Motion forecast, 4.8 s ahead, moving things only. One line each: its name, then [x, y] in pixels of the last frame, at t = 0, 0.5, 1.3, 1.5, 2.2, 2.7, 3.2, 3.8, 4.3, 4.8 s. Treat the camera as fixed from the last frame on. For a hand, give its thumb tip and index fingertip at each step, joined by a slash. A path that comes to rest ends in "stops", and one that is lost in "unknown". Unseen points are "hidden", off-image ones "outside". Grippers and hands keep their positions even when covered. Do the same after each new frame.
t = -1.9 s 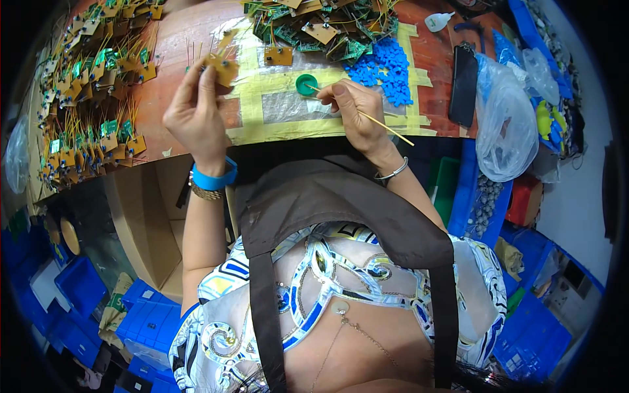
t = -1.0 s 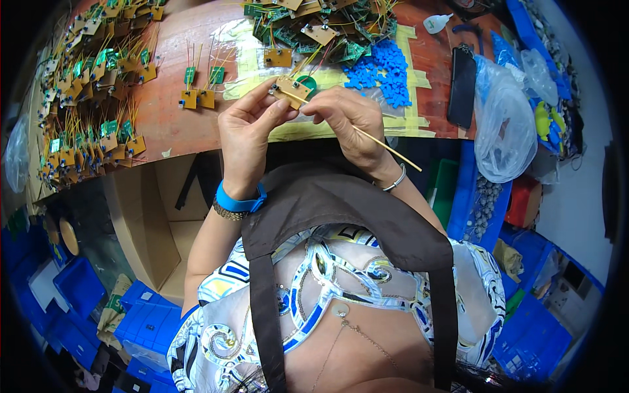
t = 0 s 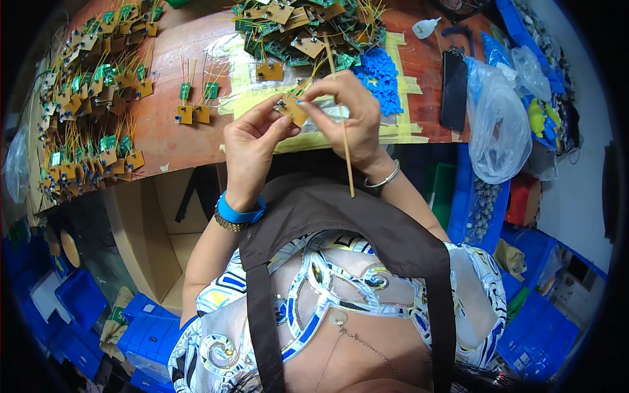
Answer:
thin wooden stick: [342, 120] [331, 121] [326, 130] [330, 130] [364, 135] [355, 130] [364, 131] [348, 133] [366, 108] [347, 103]
brown circuit board with yellow wires: [292, 109] [294, 112] [295, 124] [278, 114] [191, 113] stops
brown circuit board with yellow wires: [269, 71] [269, 71] [269, 71] [269, 71] [269, 71] [249, 89] [267, 110] [286, 106] stops
left hand: [289, 117]/[284, 94] [291, 119]/[289, 98] [284, 112]/[292, 102] [259, 108]/[266, 97] [268, 79]/[255, 72] [240, 85]/[237, 76] [258, 106]/[256, 90] [282, 117]/[278, 94] [277, 116]/[272, 92] [278, 116]/[273, 92]
right hand: [313, 100]/[317, 93] [306, 108]/[307, 101] [300, 113]/[300, 106] [300, 107]/[300, 98] [337, 109]/[312, 95] [327, 105]/[316, 112] [351, 106]/[315, 114] [331, 111]/[304, 117] [352, 81]/[351, 74] [337, 86]/[339, 78]

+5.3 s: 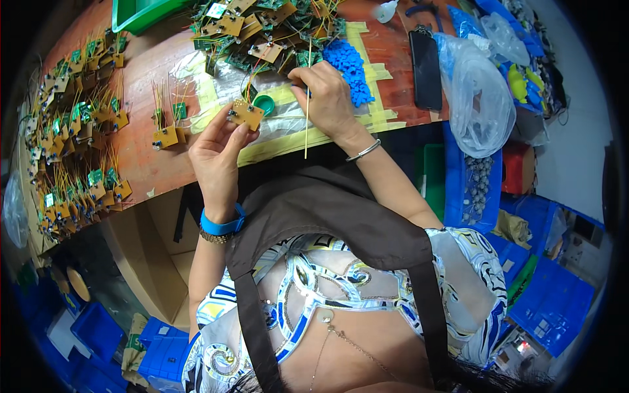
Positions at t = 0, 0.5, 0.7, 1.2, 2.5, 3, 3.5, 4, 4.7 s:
thin wooden stick: [308, 98] [291, 132] [290, 133] [297, 132] [323, 117] [323, 124] [328, 126] [313, 129] [363, 122]
brown circuit board with yellow wires: [246, 115] [252, 119] [253, 122] [259, 122] [161, 136] stops
brown circuit board with yellow wires: hidden hidden hidden hidden hidden [214, 99] [225, 112] [250, 109] [245, 111]
left hand: [244, 126]/[235, 103] [259, 125]/[253, 101] [259, 126]/[254, 102] [260, 124]/[257, 102] [215, 66]/[208, 55] [207, 99]/[204, 82] [216, 112]/[209, 97] [245, 119]/[240, 98] [243, 122]/[235, 99]
right hand: [297, 88]/[297, 78] [266, 119]/[263, 111] [264, 116]/[260, 107] [267, 114]/[264, 102] [297, 93]/[281, 77] [295, 103]/[284, 111] [307, 104]/[282, 117] [300, 109]/[268, 121] [318, 96]/[304, 93]

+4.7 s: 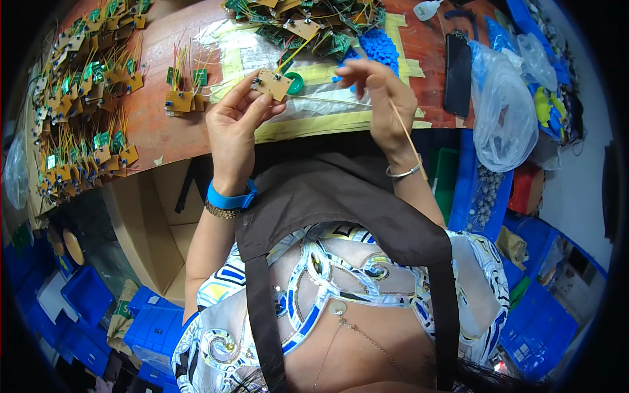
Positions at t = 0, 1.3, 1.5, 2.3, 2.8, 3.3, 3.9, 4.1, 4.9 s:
thin wooden stick: [397, 116] [333, 115] [332, 115] [338, 106] [360, 109] [370, 122] [359, 113] [346, 113] [382, 126]
brown circuit board with yellow wires: [272, 84] [297, 102] [297, 104] [181, 94] [177, 99] stops
brown circuit board with yellow wires: [303, 28] [303, 28] [303, 28] [303, 28] [303, 28] [260, 53] [259, 85] [274, 87] [273, 85]
left hand: [269, 96]/[263, 71] [295, 107]/[295, 81] [297, 107]/[297, 81] [173, 95]/[172, 82] [290, 40]/[276, 32] [256, 51]/[251, 39] [252, 91]/[248, 75] [269, 95]/[262, 76] [269, 96]/[261, 75]
right hand: [355, 81]/[340, 76] [308, 95]/[306, 80] [307, 95]/[304, 82] [305, 85]/[306, 68] [331, 77]/[331, 64] [342, 87]/[320, 80] [335, 87]/[310, 97] [332, 87]/[297, 100] [336, 89]/[324, 80]

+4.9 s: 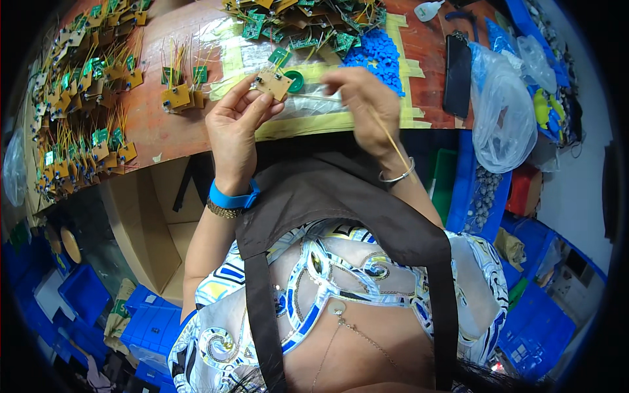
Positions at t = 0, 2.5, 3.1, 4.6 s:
thin wooden stick: [381, 126] [311, 108] [323, 103] [356, 107]
brown circuit board with yellow wires: [273, 84] [275, 94] [172, 95] [173, 92]
left hand: [269, 94]/[261, 73] [277, 89]/[279, 75] [194, 98]/[186, 87] [246, 85]/[240, 71]
right hand: [336, 88]/[324, 79] [288, 86]/[282, 74] [297, 82]/[291, 66] [328, 81]/[314, 91]

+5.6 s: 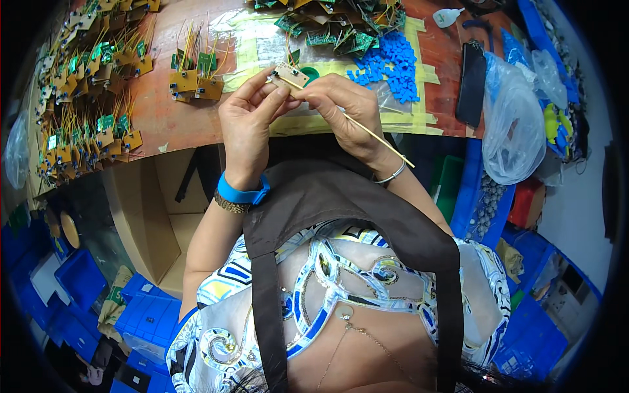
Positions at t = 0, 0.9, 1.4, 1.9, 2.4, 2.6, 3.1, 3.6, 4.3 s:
thin wooden stick: [346, 115] [359, 98] [330, 106] [331, 107] [324, 109] [346, 102] [375, 108] [376, 119] [366, 115]
brown circuit board with yellow wires: hidden [286, 81] [294, 88] [298, 87] [286, 91] [197, 74] [185, 83] stops
brown circuit board with yellow wires: hidden hidden hidden hidden hidden hidden hidden [252, 71] [291, 80]
right hand: [313, 98]/[304, 95] [351, 76]/[352, 64] [307, 82]/[304, 71] [307, 81]/[305, 71] [300, 84]/[295, 70] [315, 78]/[312, 59] [352, 73]/[351, 61] [350, 87]/[326, 80] [349, 85]/[314, 94]

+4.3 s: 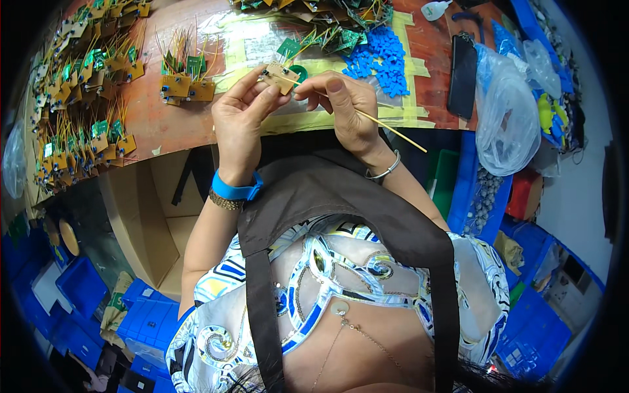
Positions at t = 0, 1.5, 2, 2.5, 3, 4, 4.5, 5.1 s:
thin wooden stick: [354, 110] [354, 98] [326, 104] [322, 105] [320, 107] [383, 103] [351, 109] [356, 104]
brown circuit board with yellow wires: [279, 79] [286, 79] [291, 88] [289, 87] [288, 93] [179, 83] stops
brown circuit board with yellow wires: hidden hidden hidden hidden hidden hidden [244, 73] [285, 76]
left hand: [275, 86]/[268, 66] [285, 90]/[277, 66] [292, 94]/[288, 70] [294, 94]/[291, 72] [276, 80]/[285, 72] [296, 49]/[309, 28] [235, 71]/[231, 59] [282, 85]/[275, 64]
right hand: [335, 80]/[302, 91] [338, 78]/[338, 66] [301, 81]/[299, 65] [301, 83]/[299, 71] [298, 84]/[293, 72] [365, 68]/[356, 51] [319, 84]/[312, 85] [341, 75]/[306, 82]

